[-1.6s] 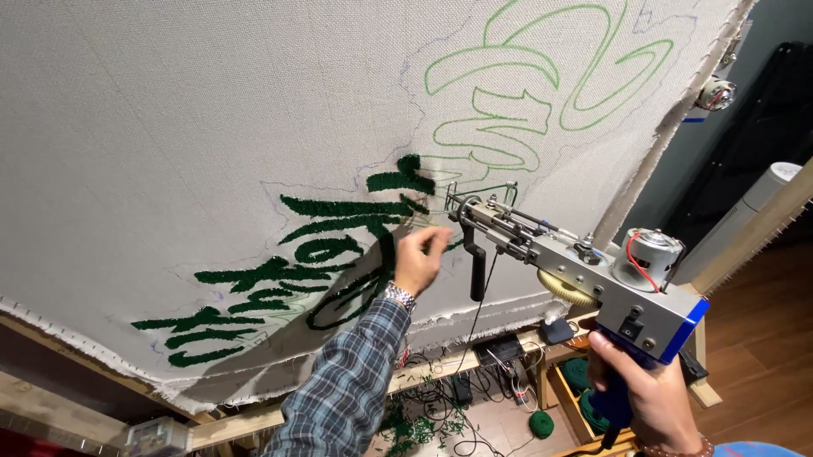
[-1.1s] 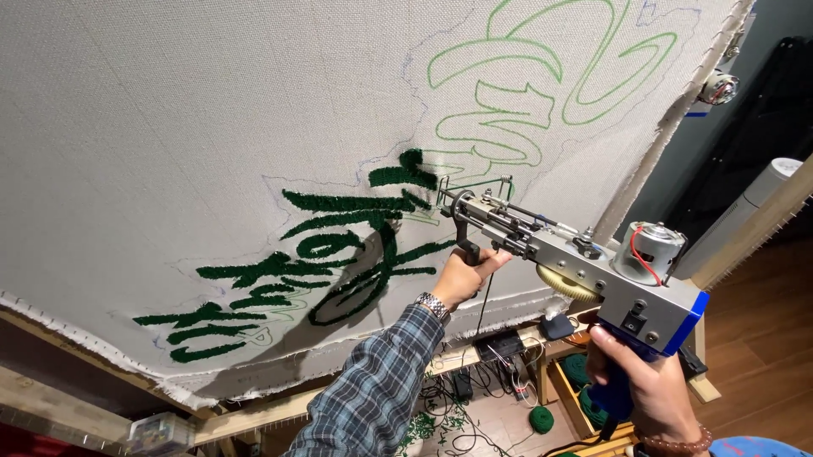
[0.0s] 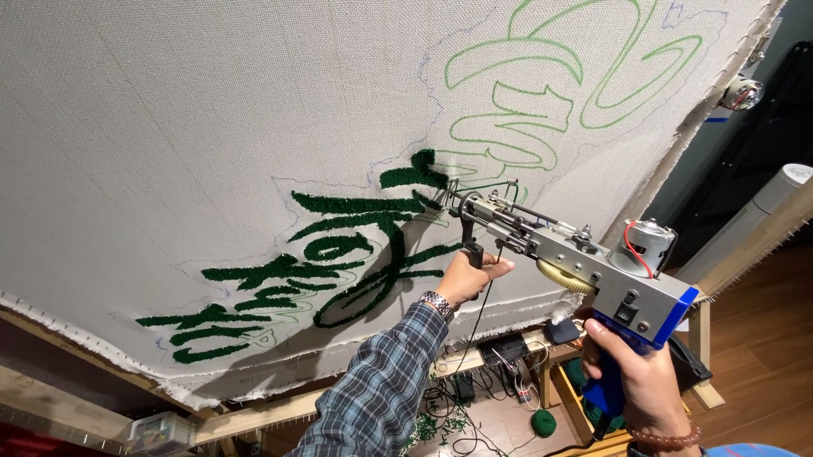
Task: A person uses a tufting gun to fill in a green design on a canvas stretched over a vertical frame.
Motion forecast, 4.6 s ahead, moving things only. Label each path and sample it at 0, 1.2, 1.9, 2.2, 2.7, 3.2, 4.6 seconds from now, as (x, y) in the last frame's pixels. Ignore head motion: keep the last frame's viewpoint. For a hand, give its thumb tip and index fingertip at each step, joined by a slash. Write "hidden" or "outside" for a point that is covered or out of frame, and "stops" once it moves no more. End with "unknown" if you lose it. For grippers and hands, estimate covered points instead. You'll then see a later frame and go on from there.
silver and blue tufting gun: (589, 269) (530, 252) (535, 246) (543, 254) (603, 274) (615, 292) (524, 245)
left hand: (514, 264)/(509, 268) (478, 223)/(475, 228) (482, 214)/(480, 210) (486, 219)/(470, 210) (519, 244)/(512, 253) (527, 257)/(532, 270) (477, 222)/(476, 226)
right hand: (588, 323)/(598, 326) (508, 291)/(522, 275) (514, 280)/(523, 268) (522, 287)/(527, 283) (594, 328)/(607, 333) (609, 349)/(621, 355) (509, 289)/(527, 270)

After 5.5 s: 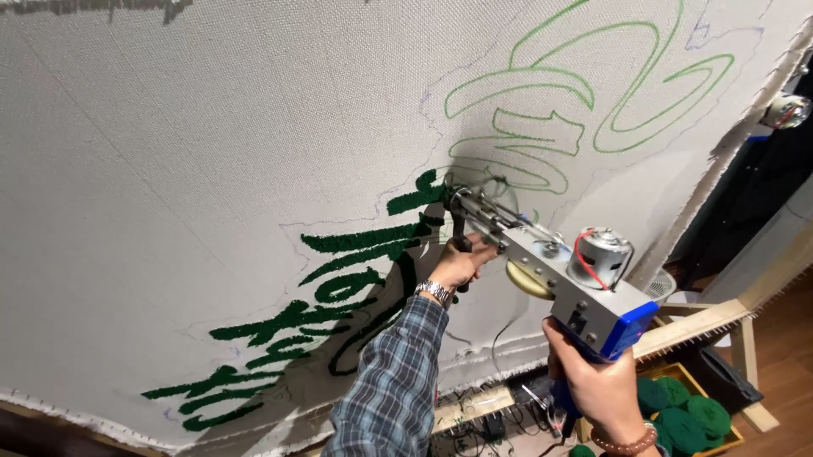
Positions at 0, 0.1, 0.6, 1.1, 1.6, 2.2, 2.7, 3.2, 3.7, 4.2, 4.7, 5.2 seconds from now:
silver and blue tufting gun: (561, 283) (564, 280) (606, 296) (689, 343) (641, 339) (612, 312) (549, 289) (550, 281) (559, 277) (614, 299) (701, 344) (668, 344)
left hand: (499, 248)/(490, 245) (499, 249)/(494, 243) (525, 266)/(517, 273) (573, 306)/(565, 296) (552, 315)/(551, 312) (536, 297)/(526, 287) (499, 265)/(493, 265) (493, 254)/(481, 245) (497, 248)/(493, 245) (527, 273)/(516, 268) (577, 296)/(581, 308) (563, 313)/(563, 316)
right hand: (548, 332)/(564, 309) (549, 330)/(565, 310) (600, 360)/(606, 372) (690, 419)/(702, 426) (650, 413)/(663, 419) (614, 379)/(622, 387) (548, 348)/(559, 334) (542, 336)/(551, 329) (547, 325)/(549, 334) (612, 364)/(618, 371) (709, 426)/(713, 419) (679, 425)/(689, 424)

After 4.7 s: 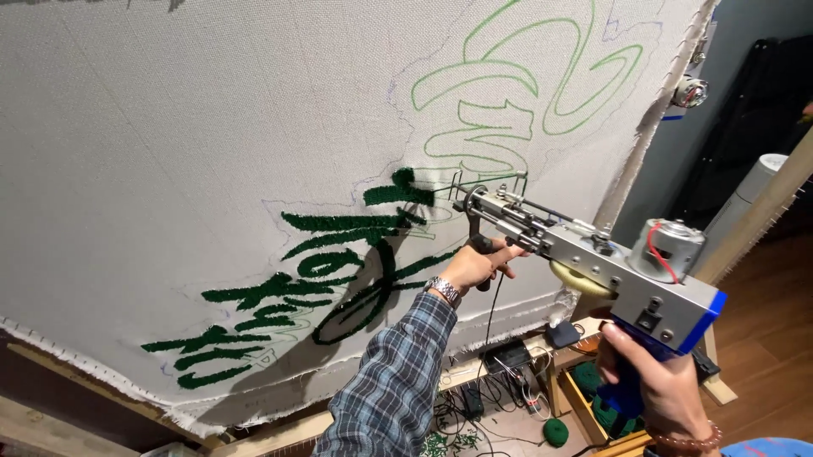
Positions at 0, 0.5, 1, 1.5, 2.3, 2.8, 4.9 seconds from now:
silver and blue tufting gun: (610, 275) (589, 281) (567, 273) (547, 260) (509, 246) (511, 243) (421, 334)
left hand: (520, 249)/(525, 261) (511, 265)/(514, 271) (501, 267)/(499, 270) (491, 256)/(489, 257) (462, 229)/(457, 229) (464, 221)/(461, 214) (350, 371)/(353, 362)
right hand: (605, 330)/(611, 327) (587, 335)/(596, 336) (566, 322)/(574, 324) (543, 303)/(549, 306) (493, 284)/(500, 285) (497, 274)/(501, 285) (528, 391)/(527, 381)

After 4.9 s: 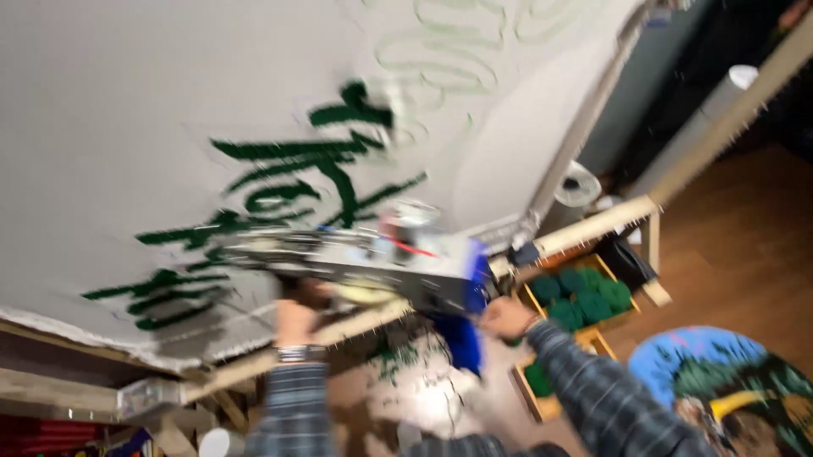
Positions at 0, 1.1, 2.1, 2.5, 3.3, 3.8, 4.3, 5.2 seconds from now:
silver and blue tufting gun: (387, 269) (278, 300) (457, 254) (471, 233) (531, 221) (529, 214) (512, 196) (451, 171)
left hand: (317, 310)/(319, 302) (239, 359)/(247, 377) (358, 279)/(362, 282) (382, 237)/(378, 239) (439, 215)/(436, 203) (444, 192)/(441, 181) (434, 177)/(431, 168) (413, 154)/(405, 151)

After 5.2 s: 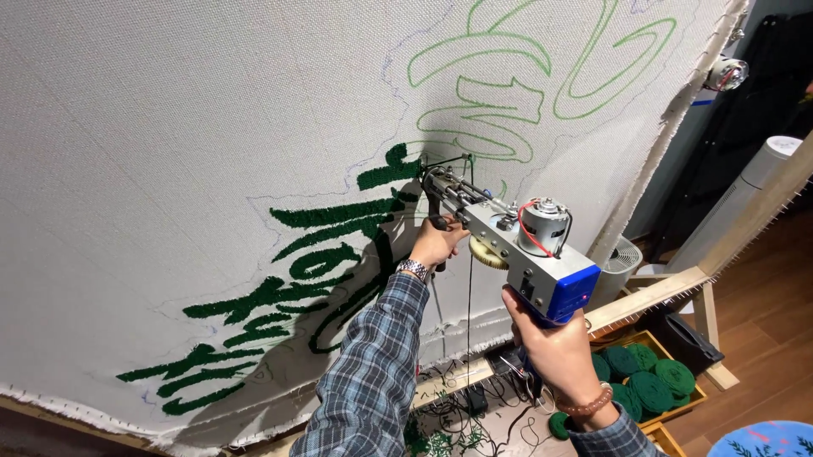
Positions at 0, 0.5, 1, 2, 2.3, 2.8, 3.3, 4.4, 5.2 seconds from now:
silver and blue tufting gun: (514, 249) (510, 242) (553, 255) (608, 297) (596, 288) (558, 260) (526, 244) (568, 246) (679, 290)
left hand: (468, 230)/(459, 226) (468, 222)/(440, 211) (481, 236)/(472, 226) (519, 272)/(516, 275) (512, 267)/(512, 265) (495, 242)/(496, 247) (472, 221)/(469, 224) (499, 234)/(482, 234) (463, 227)/(470, 216)
right hand: (506, 303)/(518, 290) (503, 293)/(525, 275) (546, 308)/(555, 291) (605, 353)/(613, 361) (595, 340)/(603, 352) (553, 315)/(558, 313) (522, 296)/(550, 280) (561, 295)/(567, 304) (670, 349)/(677, 345)

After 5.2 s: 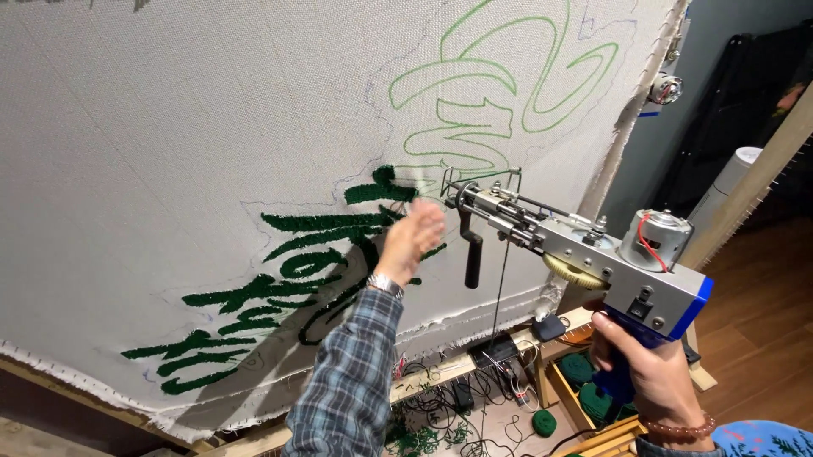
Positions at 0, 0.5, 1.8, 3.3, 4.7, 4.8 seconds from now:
silver and blue tufting gun: (602, 267) (602, 265) (598, 284) (575, 261) (492, 237) (492, 237)
left hand: (432, 218)/(441, 209) (446, 231)/(442, 224) (427, 229)/(428, 220) (492, 259)/(489, 255) (452, 224)/(449, 227) (452, 225)/(445, 232)
right hand: (593, 316)/(600, 314) (596, 316)/(605, 312) (599, 332)/(606, 336) (571, 305)/(577, 297) (479, 278)/(492, 263) (477, 276)/(491, 261)

